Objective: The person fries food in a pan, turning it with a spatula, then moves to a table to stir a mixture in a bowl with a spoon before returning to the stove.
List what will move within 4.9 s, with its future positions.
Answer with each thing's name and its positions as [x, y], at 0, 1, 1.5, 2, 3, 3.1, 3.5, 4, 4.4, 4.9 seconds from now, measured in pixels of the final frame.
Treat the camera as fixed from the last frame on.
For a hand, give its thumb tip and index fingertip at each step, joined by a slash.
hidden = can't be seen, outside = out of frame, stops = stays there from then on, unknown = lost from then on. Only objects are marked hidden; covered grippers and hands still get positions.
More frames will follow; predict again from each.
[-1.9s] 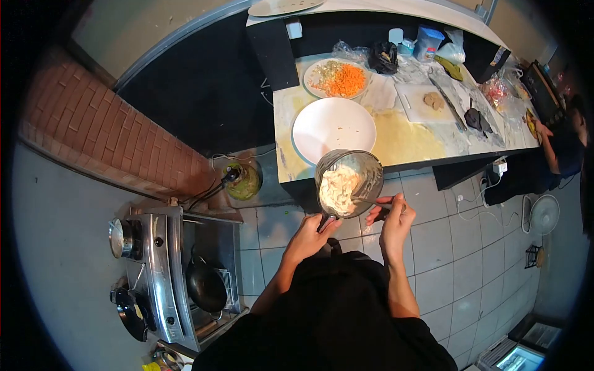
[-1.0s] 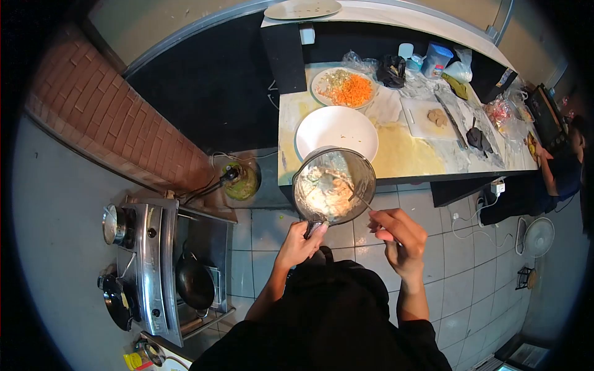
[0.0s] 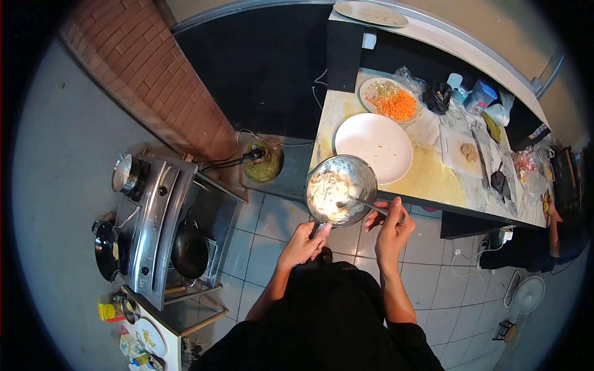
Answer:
metal saucepan with batter: [341, 192] [336, 190] [344, 197] [344, 207] [341, 229] [340, 229] [347, 232] [337, 240] [223, 283] [173, 332]
long metal spoon: [366, 204] [349, 221] [372, 227] [374, 231] [364, 273] [360, 280] [371, 275] [366, 277] [236, 298] [177, 325]
left hand: [330, 224]/[324, 236] [328, 228]/[318, 242] [332, 235]/[322, 245] [329, 242]/[322, 253] [323, 268]/[310, 278] [323, 267]/[311, 278] [327, 270]/[315, 278] [318, 278]/[311, 283] [228, 314]/[233, 320] [184, 348]/[195, 350]
right hand: [400, 197]/[376, 204] [360, 249]/[360, 230] [387, 232]/[377, 231] [408, 228]/[383, 227] [387, 279]/[374, 274] [378, 281]/[368, 275] [392, 281]/[384, 276] [394, 274]/[380, 272] [250, 282]/[250, 286] [174, 324]/[174, 322]

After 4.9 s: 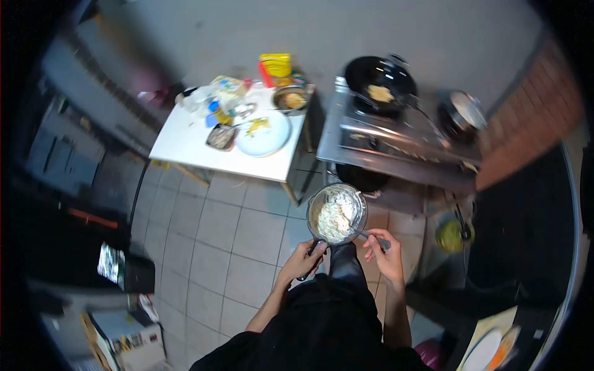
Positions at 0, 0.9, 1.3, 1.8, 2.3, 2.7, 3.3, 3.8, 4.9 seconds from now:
metal saucepan with batter: [337, 214] [221, 154] [188, 144] [192, 135] stops
long metal spoon: [364, 234] [241, 138] [199, 130] [195, 119] stops
metal spoon: [241, 124] [241, 124] [241, 124] [241, 124] [230, 129] [230, 130] [227, 129] [232, 142] [229, 140]
left hand: [326, 241]/[323, 253] [238, 165]/[239, 175] [199, 153]/[197, 161] [199, 142]/[196, 149] [188, 143]/[177, 141] [215, 145]/[216, 146] stops
right hand: [370, 235]/[368, 230] [271, 157]/[271, 158] [245, 145]/[246, 148] [240, 130]/[242, 124] [236, 129]/[236, 128] [236, 135]/[237, 132] [231, 137]/[232, 135] [235, 138]/[239, 141] [231, 138]/[237, 139]

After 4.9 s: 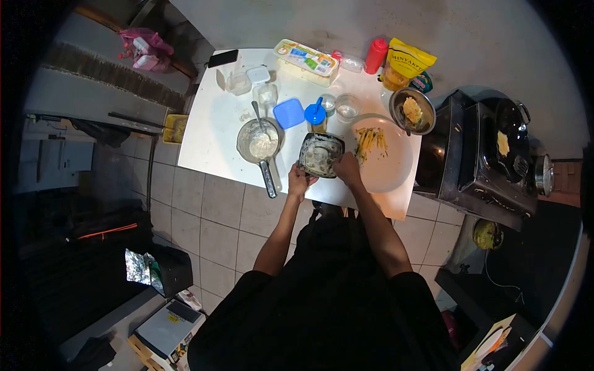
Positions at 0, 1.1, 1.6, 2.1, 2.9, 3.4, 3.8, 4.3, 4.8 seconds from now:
left hand: [301, 165]/[304, 158] [304, 165]/[304, 158] [305, 166]/[303, 158] [305, 165]/[305, 158] [304, 164]/[304, 157] [301, 163]/[304, 155] [297, 160]/[300, 155] [292, 155]/[293, 146] [300, 169]/[287, 150]

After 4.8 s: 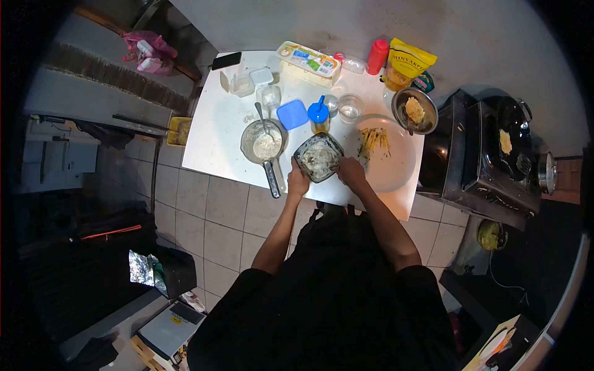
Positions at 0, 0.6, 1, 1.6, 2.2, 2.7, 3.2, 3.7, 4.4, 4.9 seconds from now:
left hand: [304, 169]/[291, 151] [307, 170]/[292, 152] [303, 169]/[291, 150] [306, 169]/[292, 151] [303, 169]/[292, 151] [307, 169]/[296, 151] [308, 170]/[298, 156] [308, 169]/[297, 156] [308, 170]/[298, 158] [318, 172]/[309, 161]
right hand: [332, 168]/[341, 167] [343, 162]/[351, 163] [340, 162]/[349, 162] [338, 166]/[345, 165] [342, 165]/[344, 164] [343, 165]/[346, 164] [338, 163]/[346, 164] [341, 160]/[345, 160] [340, 162]/[349, 160] [341, 167]/[344, 171]

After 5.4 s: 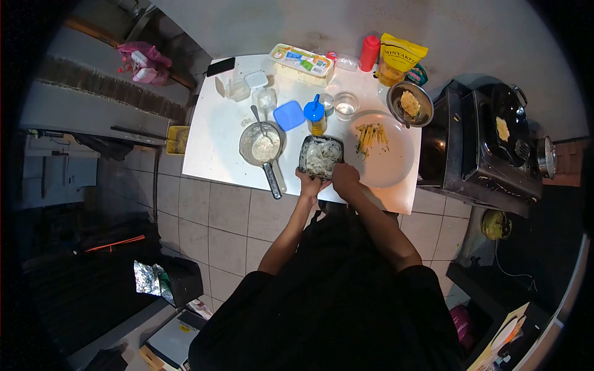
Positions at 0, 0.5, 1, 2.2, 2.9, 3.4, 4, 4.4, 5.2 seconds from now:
metal spoon: [330, 167] [331, 169] [327, 168] [330, 167] [327, 166] [333, 155] [332, 163] [329, 159] [332, 146]
left hand: [321, 172]/[307, 161] [322, 175]/[309, 161] [320, 172]/[307, 163] [314, 173]/[295, 155] [312, 168]/[290, 152] [306, 164]/[304, 153] [308, 166]/[300, 156] [307, 167]/[300, 157] [303, 167]/[298, 153]
right hand: [337, 173]/[338, 173] [338, 176]/[339, 176] [335, 179]/[335, 179] [339, 174]/[339, 176] [335, 172]/[336, 172] [342, 160]/[342, 158] [341, 169]/[342, 170] [335, 163]/[335, 164] [338, 147]/[338, 148]

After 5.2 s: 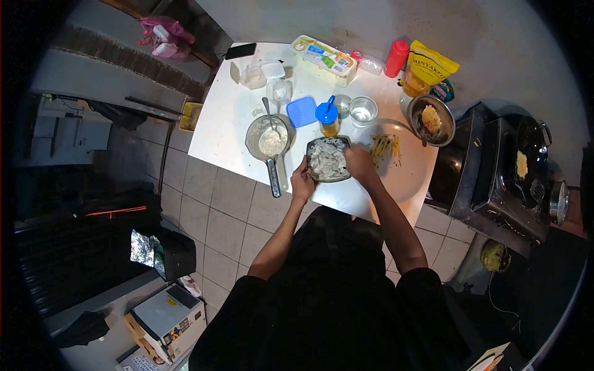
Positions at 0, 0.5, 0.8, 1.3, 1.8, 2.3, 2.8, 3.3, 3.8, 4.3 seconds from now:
metal spoon: [342, 151] [332, 163] [338, 149] [341, 165] [342, 165] [336, 171] [343, 160] [331, 170] [338, 163] [355, 174]
left hand: [308, 168]/[305, 153] [304, 167]/[304, 153] [305, 168]/[305, 153] [303, 166]/[303, 151] [303, 167]/[303, 152] [302, 169]/[302, 153] [304, 169]/[304, 152] [306, 165]/[305, 152] [307, 165]/[306, 151] [344, 156]/[342, 149]
right hand: [347, 154]/[348, 154] [341, 164]/[343, 166] [344, 155]/[343, 155] [346, 162]/[347, 165] [349, 163]/[350, 164] [343, 174]/[344, 176] [354, 169]/[354, 170] [333, 175]/[338, 179] [341, 174]/[343, 176] [373, 183]/[379, 185]

